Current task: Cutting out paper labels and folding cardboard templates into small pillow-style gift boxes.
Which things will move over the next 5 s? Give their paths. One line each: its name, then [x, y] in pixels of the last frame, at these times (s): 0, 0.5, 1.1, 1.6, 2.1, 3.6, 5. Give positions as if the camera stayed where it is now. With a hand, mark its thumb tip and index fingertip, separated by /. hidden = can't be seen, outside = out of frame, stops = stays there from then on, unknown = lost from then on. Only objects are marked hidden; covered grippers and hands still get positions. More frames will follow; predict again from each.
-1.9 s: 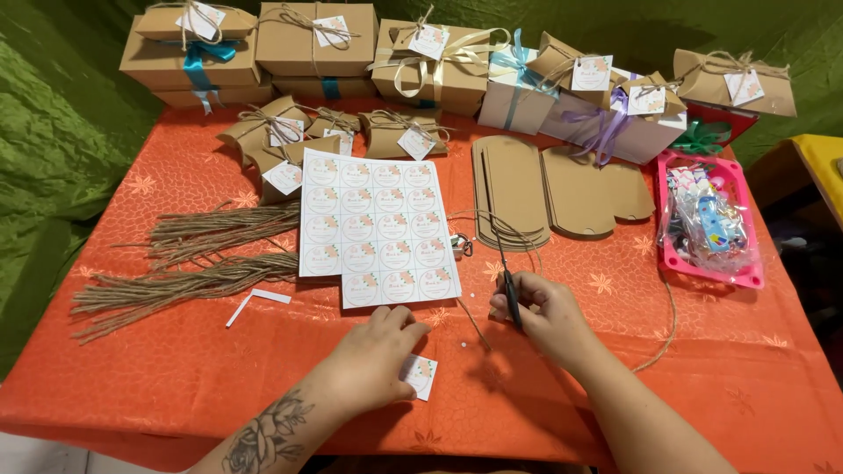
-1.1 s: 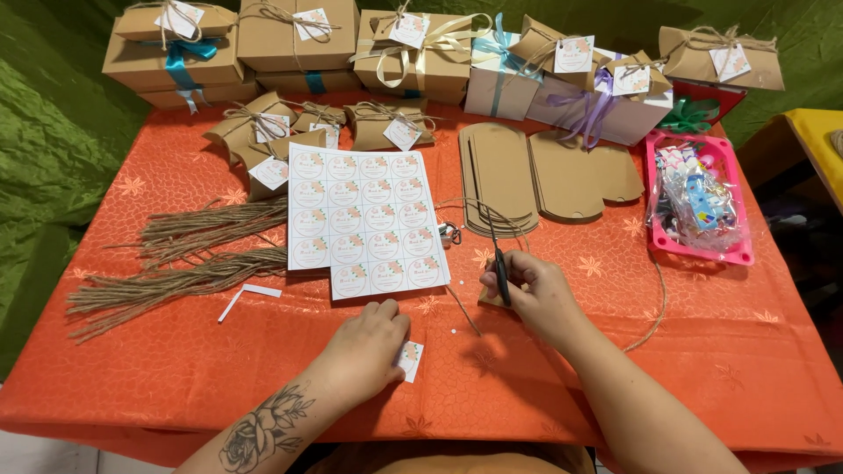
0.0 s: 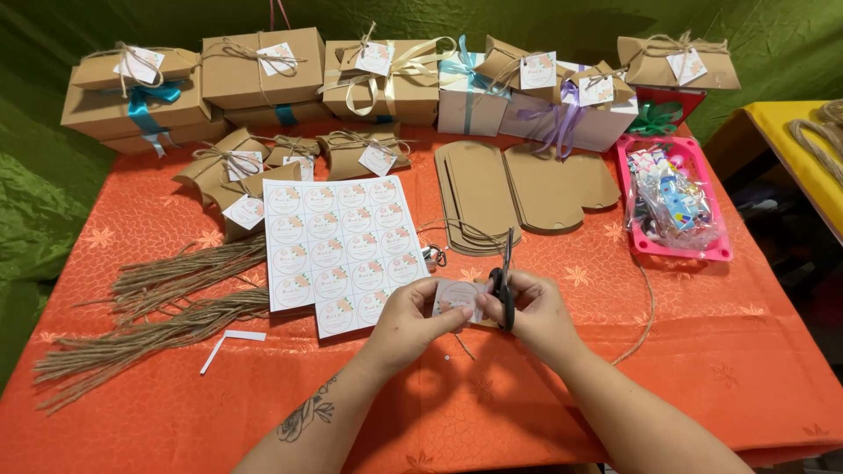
black-handled scissors: [506, 282] [465, 322] stops
square floral paper tag: [457, 300] [405, 274] [414, 278] [412, 279] [411, 279] [408, 279] [417, 286]
left hand: [474, 310]/[469, 298] [419, 269]/[425, 254] [430, 279]/[421, 283] [429, 278]/[420, 283] [428, 280]/[417, 285] [427, 280]/[413, 289] [437, 289]/[424, 294]
right hand: [478, 296]/[481, 293] [463, 346]/[453, 340] [457, 345]/[456, 348] [456, 349]/[462, 352] [456, 348]/[462, 354] [456, 348]/[471, 354] [457, 349]/[470, 352]

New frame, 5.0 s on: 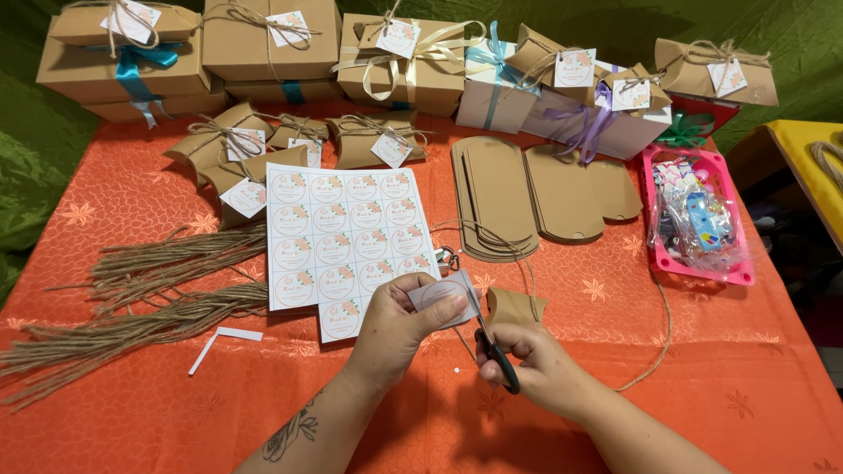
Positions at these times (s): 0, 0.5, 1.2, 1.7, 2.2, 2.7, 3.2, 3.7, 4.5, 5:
black-handled scissors: [486, 341] [486, 341] [487, 340] [487, 338] [490, 338] [477, 351] [455, 372] [444, 382] [444, 389] [444, 389]
square floral paper tag: [445, 300] [447, 300] [450, 303] [453, 306] [454, 308] [417, 277] [392, 268] [406, 260] [363, 230] [400, 244]
small metal hole punch: [445, 258] [445, 258] [445, 258] [445, 258] [445, 258] [445, 258] [445, 258] [445, 258] [446, 259] [498, 253]
left hand: [461, 302]/[446, 305] [462, 305]/[447, 306] [466, 307]/[448, 312] [468, 309]/[450, 316] [472, 312]/[445, 321] [433, 272]/[427, 275] [405, 256]/[413, 247] [409, 258]/[425, 254] [354, 228]/[344, 231] [391, 242]/[380, 242]
right hand: [476, 366]/[488, 368] [476, 366]/[488, 367] [476, 365]/[487, 366] [476, 363]/[490, 368] [477, 360]/[491, 367] [464, 378]/[488, 383] [479, 384]/[484, 371] [466, 395]/[466, 370] [450, 278]/[444, 243] [496, 269]/[507, 247]

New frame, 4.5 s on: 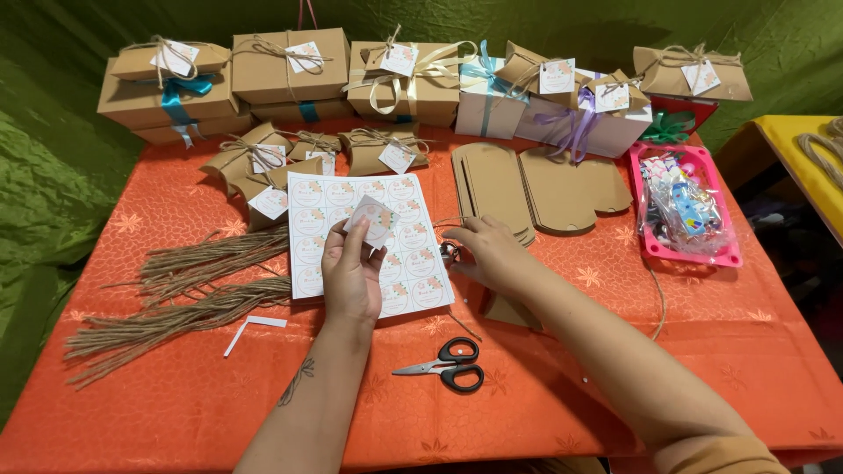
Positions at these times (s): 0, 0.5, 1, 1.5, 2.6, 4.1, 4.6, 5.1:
square floral paper tag: [373, 221] [406, 235] [455, 259] [469, 284] [487, 292] [492, 298] stops
small metal hole punch: [449, 252] [495, 242] [522, 259] [525, 263] [519, 281] [517, 292] stops
left hand: [365, 219]/[356, 223] [397, 233]/[388, 235] [448, 258]/[439, 259] [471, 278]/[463, 275] [479, 300]/[477, 295] [487, 306]/[486, 300] stops
right hand: [454, 269]/[447, 238] [494, 257]/[503, 238] [539, 266]/[507, 261] [540, 272]/[515, 256] [530, 308]/[521, 278] [524, 320]/[513, 288] stops

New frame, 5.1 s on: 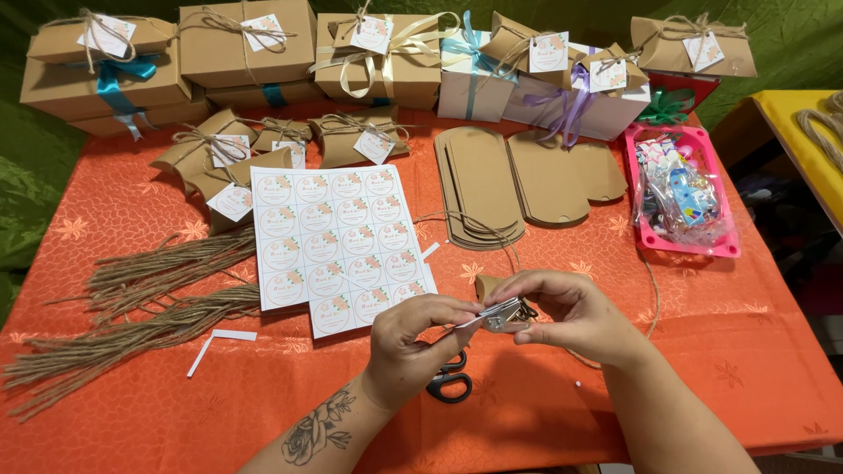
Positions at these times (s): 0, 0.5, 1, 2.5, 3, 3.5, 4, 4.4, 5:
square floral paper tag: [477, 317] [479, 318] [478, 318] [474, 321] [472, 303] [455, 300] [438, 280] [439, 284] [459, 309]
small metal hole punch: [504, 315] [506, 316] [506, 318] [493, 321] [502, 300] [507, 292] [445, 334] [427, 346] [430, 347]
left hand: [473, 324]/[469, 322] [474, 327]/[472, 322] [476, 326]/[473, 322] [492, 338]/[481, 314] [472, 310]/[474, 279] [458, 301]/[457, 294] [437, 276]/[431, 264] [436, 277]/[431, 260] [469, 291]/[467, 283]
right hand: [515, 337]/[503, 303] [515, 335]/[505, 306] [516, 332]/[509, 307] [501, 334]/[496, 312] [513, 322]/[505, 287] [518, 315]/[510, 278] [448, 355]/[447, 317] [432, 360]/[428, 318] [468, 307]/[465, 294]

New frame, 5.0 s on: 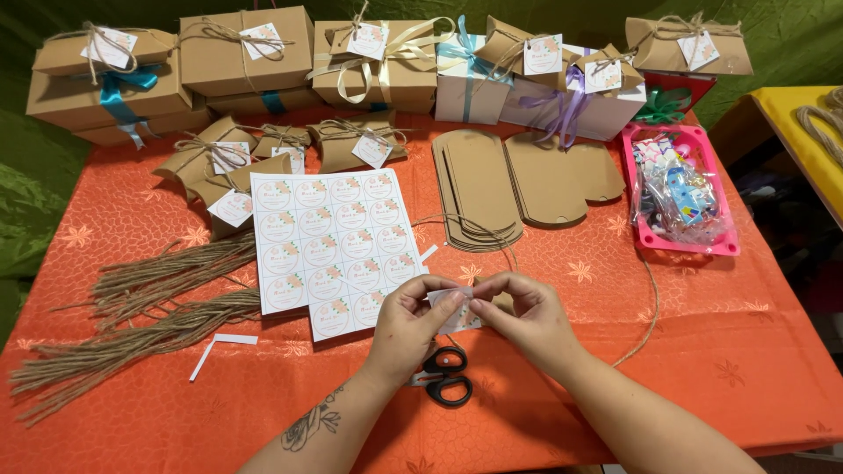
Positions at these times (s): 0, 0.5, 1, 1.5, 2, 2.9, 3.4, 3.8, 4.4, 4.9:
square floral paper tag: [456, 311] [456, 316] [460, 321] [467, 325] [469, 325] [466, 323] [466, 329] [460, 315] [429, 270] [413, 285]
left hand: [465, 292]/[464, 285] [471, 291]/[468, 286] [470, 298]/[469, 289] [476, 313]/[476, 291] [476, 314]/[477, 291] [473, 310]/[468, 281] [481, 316]/[476, 286] [467, 301]/[462, 278] [413, 262]/[408, 258] [410, 269]/[410, 260]
right hand: [465, 309]/[462, 295] [471, 307]/[465, 293] [474, 306]/[471, 298] [479, 305]/[478, 302] [480, 306]/[479, 305] [478, 309]/[479, 307] [477, 314]/[476, 313] [488, 294]/[488, 293] [443, 357]/[458, 354] [532, 287]/[537, 285]

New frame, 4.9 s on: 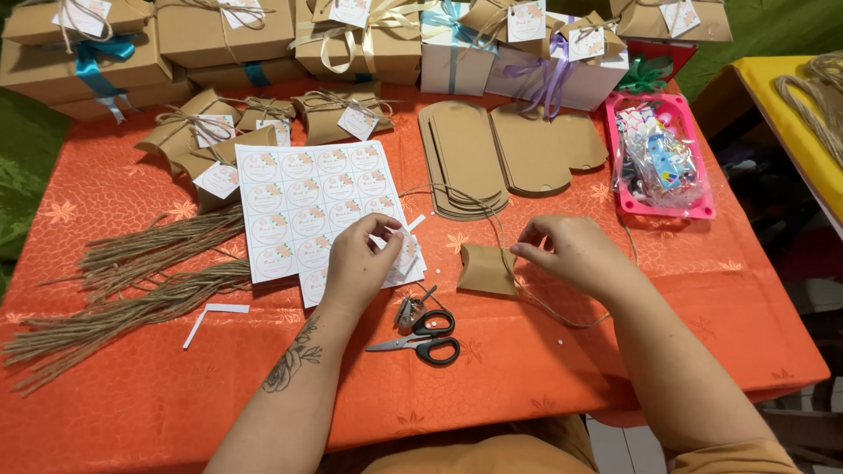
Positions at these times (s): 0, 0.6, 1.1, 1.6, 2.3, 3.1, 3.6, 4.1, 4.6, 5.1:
square floral paper tag: [402, 250] hidden hidden hidden hidden [418, 276] stops
small plain kraft pillow box: [487, 270] [487, 270] [497, 275] [539, 233] [494, 271] [497, 270] [501, 269] [501, 269] [511, 252] [498, 258]
single length of jute twine: [518, 286] [518, 286] [597, 340] [567, 301] [511, 279] [514, 281] [519, 267] [540, 300] [631, 300] [595, 303]
left hand: [400, 236]/[399, 228] [434, 268]/[438, 246] [487, 235]/[496, 226] [450, 238]/[445, 237] [447, 253]/[456, 233] [333, 113]/[332, 106] [294, 161]/[309, 140] [422, 157]/[406, 76] [523, 78]/[533, 36] [582, 125]/[589, 110]
right hand: [518, 249]/[523, 249] [522, 251]/[519, 225] [507, 309]/[503, 255] [541, 275]/[542, 210] [498, 306]/[498, 249] [501, 306]/[502, 241] [639, 259]/[651, 271] [618, 164]/[617, 166] [609, 104]/[607, 101] [564, 137]/[549, 138]

